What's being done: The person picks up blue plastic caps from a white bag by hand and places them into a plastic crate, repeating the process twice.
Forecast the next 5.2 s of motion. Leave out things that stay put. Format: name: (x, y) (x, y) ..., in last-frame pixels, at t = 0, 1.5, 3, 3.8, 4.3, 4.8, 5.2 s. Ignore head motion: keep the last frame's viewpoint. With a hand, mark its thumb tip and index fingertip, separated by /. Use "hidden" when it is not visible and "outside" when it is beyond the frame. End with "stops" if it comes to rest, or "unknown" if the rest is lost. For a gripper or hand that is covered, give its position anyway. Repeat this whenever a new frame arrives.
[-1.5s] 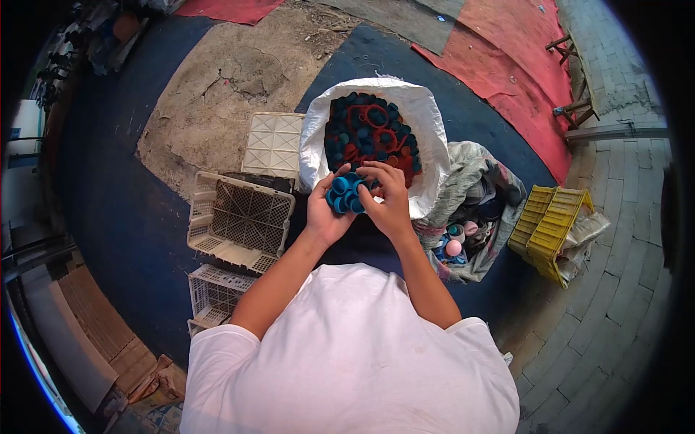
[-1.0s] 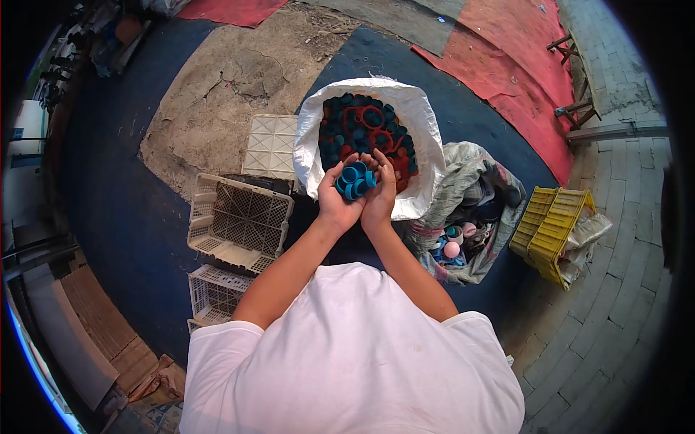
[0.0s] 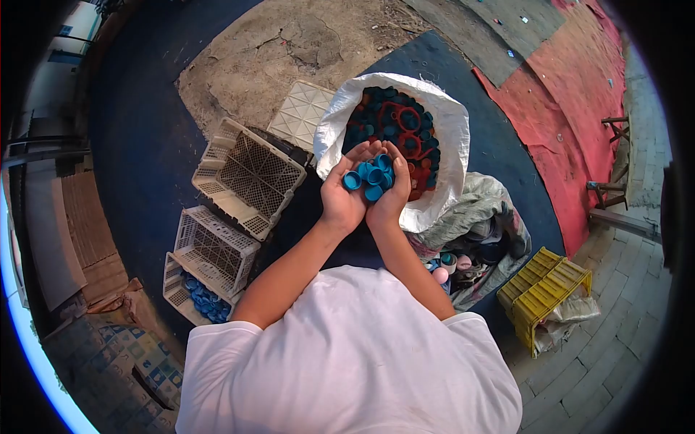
handful of blue plastic caps: (370, 177) (262, 356) (198, 335) (192, 333) hidden hidden hidden
left hand: (343, 154)/(368, 143) (256, 366)/(250, 355) (191, 339)/(192, 330) (185, 337)/(188, 327) (181, 337)/(188, 325) (188, 320)/(196, 312) (213, 302)/(225, 298)
right hand: (401, 160)/(389, 145) (249, 344)/(247, 340) (194, 330)/(199, 320) (189, 327)/(197, 316) (194, 329)/(199, 318) (225, 322)/(224, 314) (285, 312)/(284, 303)

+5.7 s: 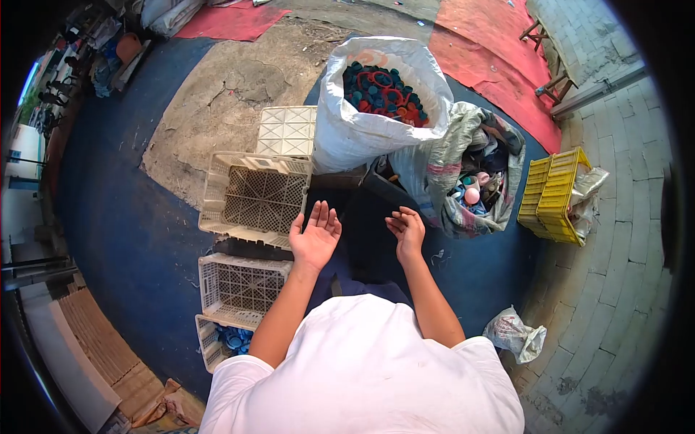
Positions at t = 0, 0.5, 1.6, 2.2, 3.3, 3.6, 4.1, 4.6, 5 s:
handful of blue plastic caps: hidden hidden hidden hidden (378, 68) (374, 73) (369, 71) (368, 74) (364, 84)
left hand: (302, 214)/(318, 203) (309, 122)/(326, 117) (333, 76)/(352, 73) (331, 76)/(351, 73) (353, 56)/(370, 60) (360, 59)/(374, 63) (350, 63)/(372, 60) (350, 67)/(371, 61) (347, 71)/(362, 64)
right hand: (404, 215)/(401, 210) (402, 149)/(397, 143) (363, 96)/(365, 78) (362, 101)/(355, 89) (379, 72)/(382, 61) (379, 78)/(381, 64) (377, 71)/(378, 62) (370, 72)/(366, 61) (387, 60)/(383, 58)

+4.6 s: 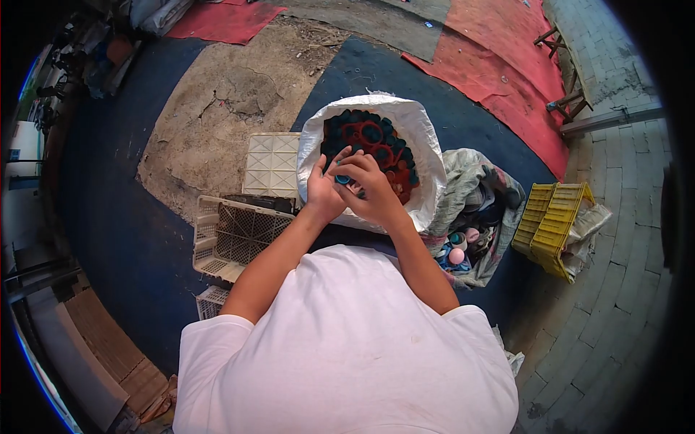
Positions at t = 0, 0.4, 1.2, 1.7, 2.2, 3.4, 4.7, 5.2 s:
handful of blue plastic caps: (341, 178) (338, 181) (327, 188) (326, 191) (325, 190) (333, 187) (349, 187) (361, 186)
left hand: (324, 155)/(349, 148) (320, 162)/(337, 152) (304, 171)/(324, 157) (304, 174)/(324, 160) (303, 172)/(324, 158) (314, 165)/(335, 155) (333, 167)/(346, 159) (344, 168)/(360, 160)
right hand: (340, 187)/(335, 174) (363, 170)/(359, 165) (366, 159)/(367, 152) (366, 161)/(369, 149) (365, 166)/(371, 156) (342, 196)/(341, 170) (397, 167)/(389, 166) (392, 164)/(365, 161)

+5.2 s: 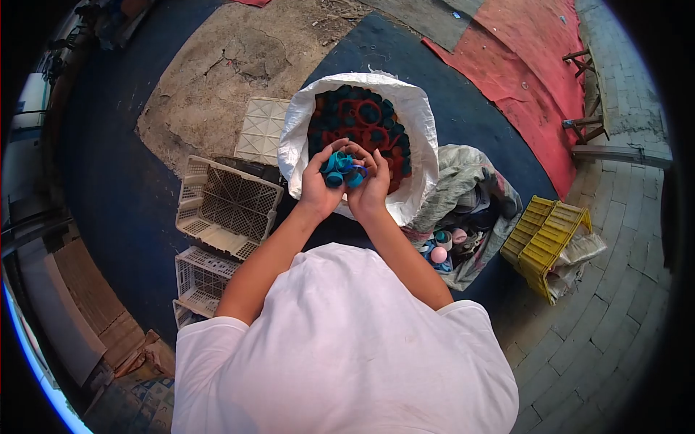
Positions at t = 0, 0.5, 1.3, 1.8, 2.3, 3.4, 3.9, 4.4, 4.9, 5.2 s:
handful of blue plastic caps: (342, 169) (336, 177) (302, 213) (277, 306) (272, 365) (219, 366) (218, 359) (215, 354) hidden hidden
left hand: (326, 148)/(345, 142) (317, 162)/(330, 147) (280, 203)/(285, 186) (258, 311)/(256, 300) (261, 373)/(256, 367) (219, 376)/(214, 368) (213, 367)/(210, 360) (209, 362)/(209, 352) stops
right hand: (379, 151)/(351, 143) (366, 154)/(345, 146) (314, 182)/(295, 189) (273, 285)/(267, 295) (259, 353)/(261, 358) (208, 357)/(210, 358) (209, 349)/(212, 347) (207, 349)/(212, 343) (211, 352)/(216, 344) (232, 346)/(233, 343)

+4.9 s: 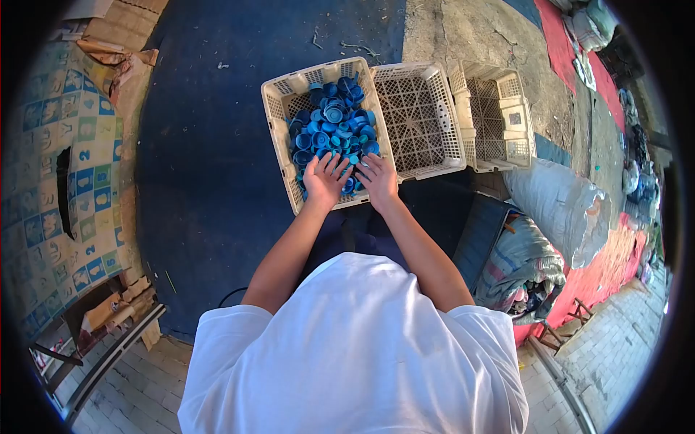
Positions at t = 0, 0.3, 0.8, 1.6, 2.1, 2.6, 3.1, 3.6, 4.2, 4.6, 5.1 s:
handful of blue plastic caps: hidden hidden hidden hidden hidden hidden hidden hidden (581, 214) (601, 230) (598, 232)
left hand: (315, 156)/(331, 153) (332, 150)/(345, 151) (464, 159)/(471, 168) (558, 216)/(556, 222) (587, 226)/(585, 224) (588, 224)/(588, 220) (595, 221)/(594, 217) (598, 225)/(599, 223) (603, 225)/(601, 225) (606, 223)/(602, 222) (603, 223)/(599, 228)
right hand: (378, 156)/(370, 154) (414, 188)/(406, 184) (477, 224)/(473, 218) (539, 272)/(537, 268) (583, 259)/(585, 257) (583, 237)/(585, 234) (585, 214)/(585, 212) (576, 196)/(579, 196) (582, 211)/(580, 209) (601, 233)/(601, 227) (598, 237)/(600, 232)

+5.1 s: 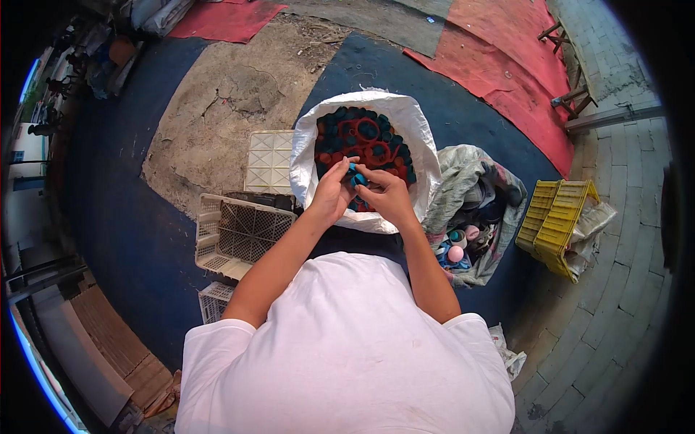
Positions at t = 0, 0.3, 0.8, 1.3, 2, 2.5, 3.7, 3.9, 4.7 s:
handful of blue plastic caps: (356, 176) (347, 173) (338, 180) (312, 194) (297, 209) (306, 196) (308, 192) (306, 192) (310, 196)
left hand: (342, 158)/(356, 159) (327, 160)/(346, 159) (318, 166)/(338, 164) (286, 180)/(306, 176) (270, 197)/(289, 190) (280, 185)/(301, 175) stops
right hand: (358, 189)/(358, 167) (357, 189)/(355, 173) (353, 192)/(352, 170) (358, 169)/(358, 161) (338, 183)/(334, 168) (338, 184)/(340, 159) (339, 177)/(331, 164) (359, 184)/(355, 176) (362, 197)/(362, 192)

